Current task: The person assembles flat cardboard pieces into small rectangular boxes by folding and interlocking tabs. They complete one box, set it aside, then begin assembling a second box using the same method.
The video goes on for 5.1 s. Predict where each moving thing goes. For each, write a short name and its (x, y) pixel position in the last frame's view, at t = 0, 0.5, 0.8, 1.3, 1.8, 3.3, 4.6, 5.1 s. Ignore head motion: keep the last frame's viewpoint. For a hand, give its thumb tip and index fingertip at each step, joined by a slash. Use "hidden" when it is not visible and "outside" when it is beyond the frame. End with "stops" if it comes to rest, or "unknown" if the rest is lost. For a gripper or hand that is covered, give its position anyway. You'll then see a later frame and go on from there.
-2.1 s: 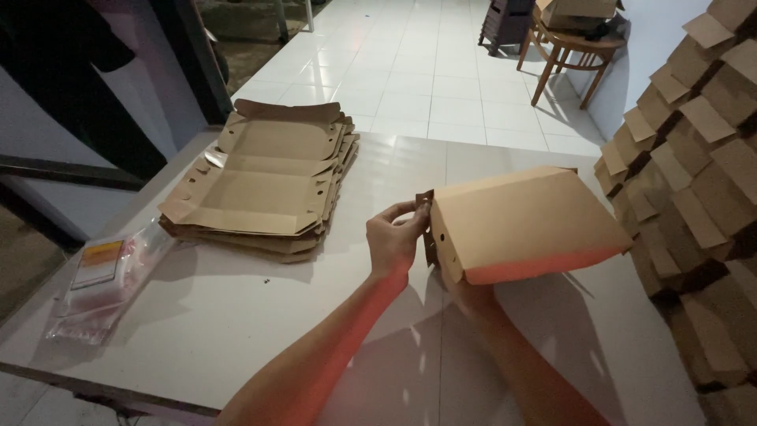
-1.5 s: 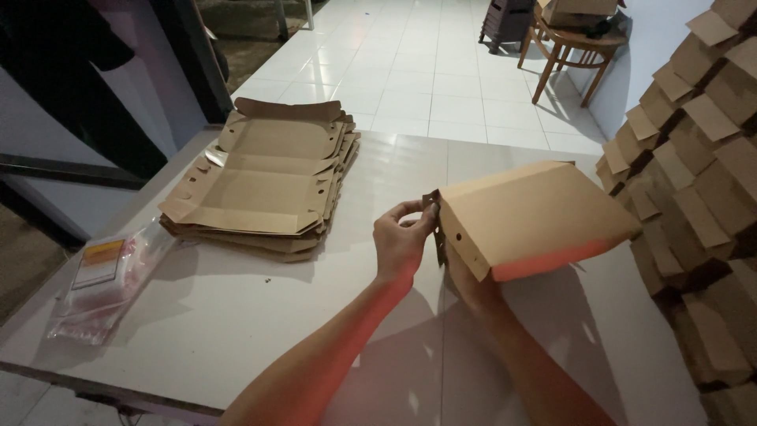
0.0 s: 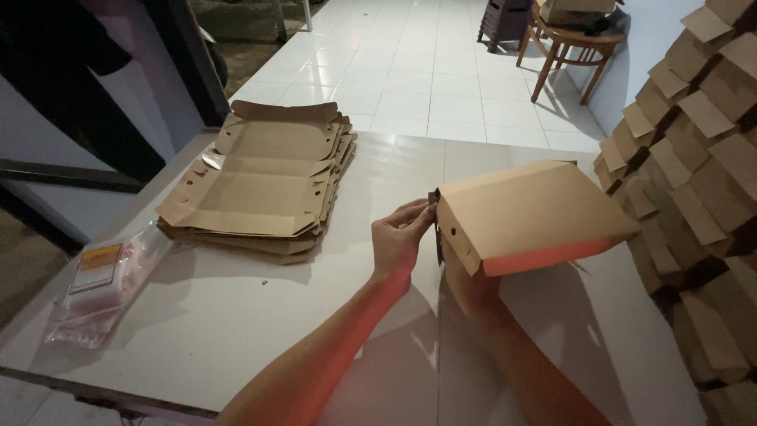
brown cardboard box: (526, 221) (523, 219) (526, 218) (524, 216) (512, 210) (516, 241) (447, 215) (427, 219)
left hand: (440, 206)/(436, 202) (442, 208)/(433, 200) (445, 213)/(438, 202) (440, 221)/(430, 182) (461, 229)/(457, 193) (439, 220)/(439, 225) (380, 193)/(368, 143) (491, 254)/(481, 240)
right hand: (463, 221)/(455, 210) (432, 213)/(449, 193) (458, 229)/(459, 225) (474, 209)/(468, 211) (450, 237)/(451, 227) (444, 243)/(448, 250) (506, 217)/(512, 220) (483, 229)/(492, 232)

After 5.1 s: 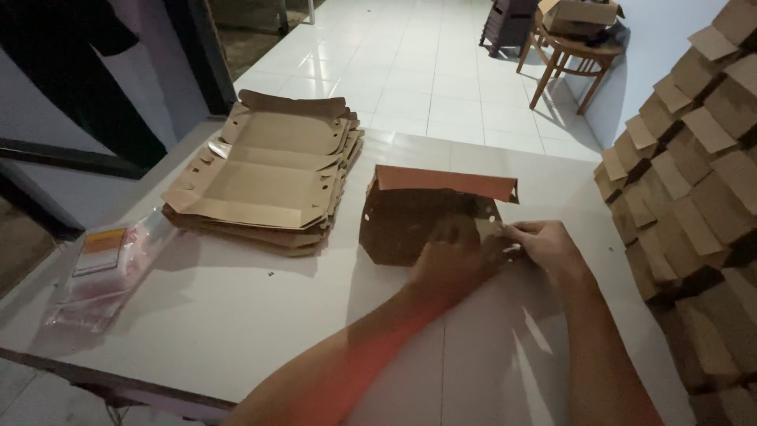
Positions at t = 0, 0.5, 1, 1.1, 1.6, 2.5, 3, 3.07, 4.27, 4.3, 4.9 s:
brown cardboard box: (435, 214) (426, 200) (417, 203) (416, 200) (422, 201) (429, 196) (454, 201) (452, 202) (472, 195) stops
left hand: (499, 252)/(490, 237) (472, 225)/(469, 224) (472, 223)/(471, 227) (471, 222)/(469, 231) (467, 229)/(469, 239) (461, 223)/(455, 221) (379, 212)/(375, 231) (382, 215)/(379, 229) (417, 213)/(414, 224) (416, 214)/(414, 225) (422, 215)/(416, 219)
right hand: (490, 227)/(497, 231) (500, 228)/(494, 233) (488, 219)/(485, 221) (483, 219)/(484, 219) (483, 217)/(485, 223) (494, 215)/(499, 219) (428, 221)/(436, 214) (419, 240)/(414, 225) (430, 213)/(434, 214) stops

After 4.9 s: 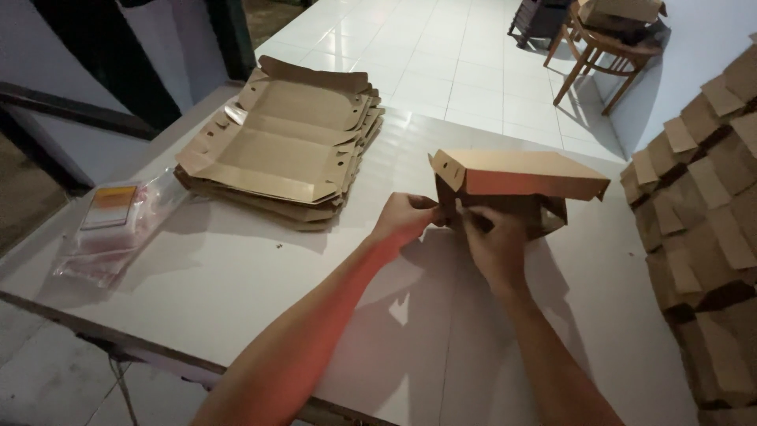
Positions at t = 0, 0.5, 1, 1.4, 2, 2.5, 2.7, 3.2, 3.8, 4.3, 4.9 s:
brown cardboard box: (511, 191) (536, 193) (529, 195) (533, 194) (523, 187) (517, 176) (514, 179) (508, 185) (501, 177) (500, 202) (492, 216)
left hand: (450, 210)/(443, 214) (469, 219)/(461, 217) (471, 216)/(460, 219) (467, 216)/(454, 217) (464, 213)/(453, 216) (458, 211)/(459, 210) (459, 215)/(457, 211) (463, 211)/(451, 206) (442, 201)/(429, 182) (451, 193)/(436, 182) (422, 189)/(431, 171)
right hand: (464, 210)/(460, 210) (481, 216)/(478, 213) (485, 219)/(485, 207) (483, 228)/(475, 215) (479, 226)/(467, 206) (486, 222)/(468, 201) (485, 222)/(464, 201) (476, 233)/(459, 202) (544, 195)/(539, 188) (569, 198)/(578, 172) (570, 204)/(565, 184)

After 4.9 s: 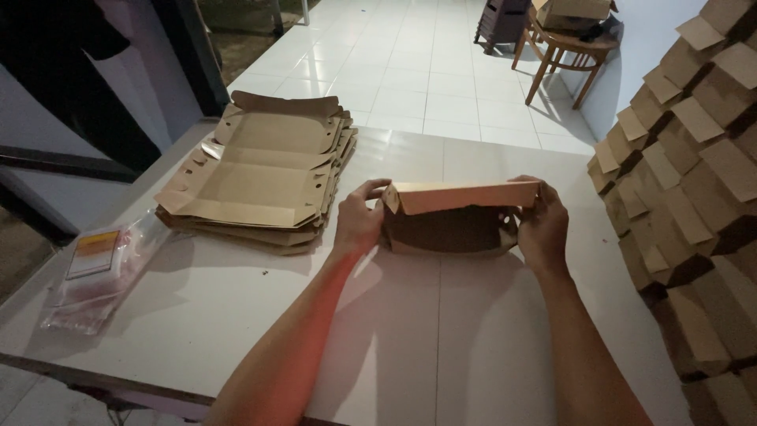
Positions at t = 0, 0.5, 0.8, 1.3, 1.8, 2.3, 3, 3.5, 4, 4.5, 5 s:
brown cardboard box: (455, 217) (450, 209) (437, 196) (425, 195) (425, 191) (416, 169) (434, 148) (431, 144) (420, 154) (405, 185) (417, 186)
left hand: (386, 199)/(394, 181) (377, 198)/(390, 178) (393, 211)/(381, 154) (405, 207)/(363, 151) (389, 196)/(354, 161) (447, 217)/(415, 165) (430, 205)/(431, 165) (423, 201)/(428, 166) (391, 172)/(366, 140) (380, 168)/(352, 136) (407, 183)/(393, 141)
right hand: (526, 197)/(517, 178) (502, 217)/(501, 188) (500, 220)/(484, 188) (460, 227)/(467, 195) (473, 213)/(477, 198) (465, 190)/(469, 192) (469, 193)/(478, 193) (449, 196)/(462, 171) (447, 207)/(454, 165) (440, 225)/(437, 184) (437, 207)/(445, 170)

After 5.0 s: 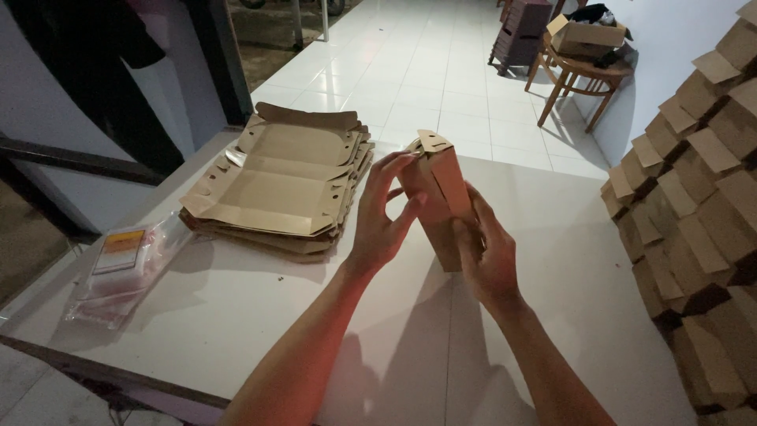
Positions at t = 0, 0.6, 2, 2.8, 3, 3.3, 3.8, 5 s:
brown cardboard box: (438, 199) (440, 195) (461, 214) (528, 189) (531, 185) (537, 189) (545, 190) (545, 190)
flat die-cut cardboard box blank: (278, 170) (278, 170) (278, 170) (278, 170) (278, 170) (278, 170) (278, 170) (285, 150)
left hand: (427, 196)/(415, 156) (435, 196)/(420, 152) (434, 232)/(427, 193) (519, 199)/(502, 174) (519, 193)/(505, 170) (530, 196)/(514, 172) (378, 185)/(373, 172) (241, 139)/(248, 138)
right hand: (454, 220)/(463, 186) (458, 229)/(466, 190) (478, 238)/(491, 206) (445, 267)/(453, 276) (446, 263)/(448, 275) (448, 265)/(449, 275) (426, 248)/(433, 260) (433, 246)/(435, 257)

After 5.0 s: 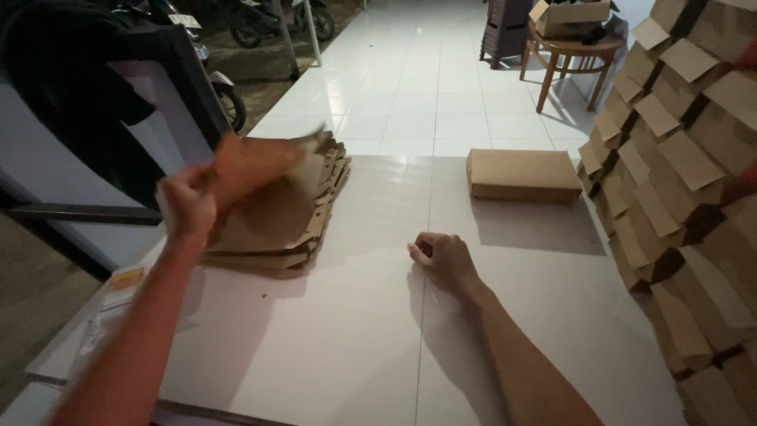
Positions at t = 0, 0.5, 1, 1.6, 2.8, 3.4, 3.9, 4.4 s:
flat die-cut cardboard box blank: (258, 175) (360, 259) (400, 295) (418, 300) (415, 310) (414, 306) (410, 303) (408, 307)
left hand: (216, 171)/(222, 169) (389, 316)/(399, 298) (415, 349)/(434, 311) (439, 340)/(463, 299) (469, 229)/(470, 218) (468, 227)/(469, 216) (462, 230)/(466, 221) (471, 254)/(482, 228)
right hand: (411, 244)/(415, 254) (481, 200)/(449, 207) (455, 230)/(460, 212) (488, 228)/(494, 210) (489, 227)/(494, 225) (482, 221)/(487, 221) (477, 223)/(477, 224) (484, 231)/(489, 231)

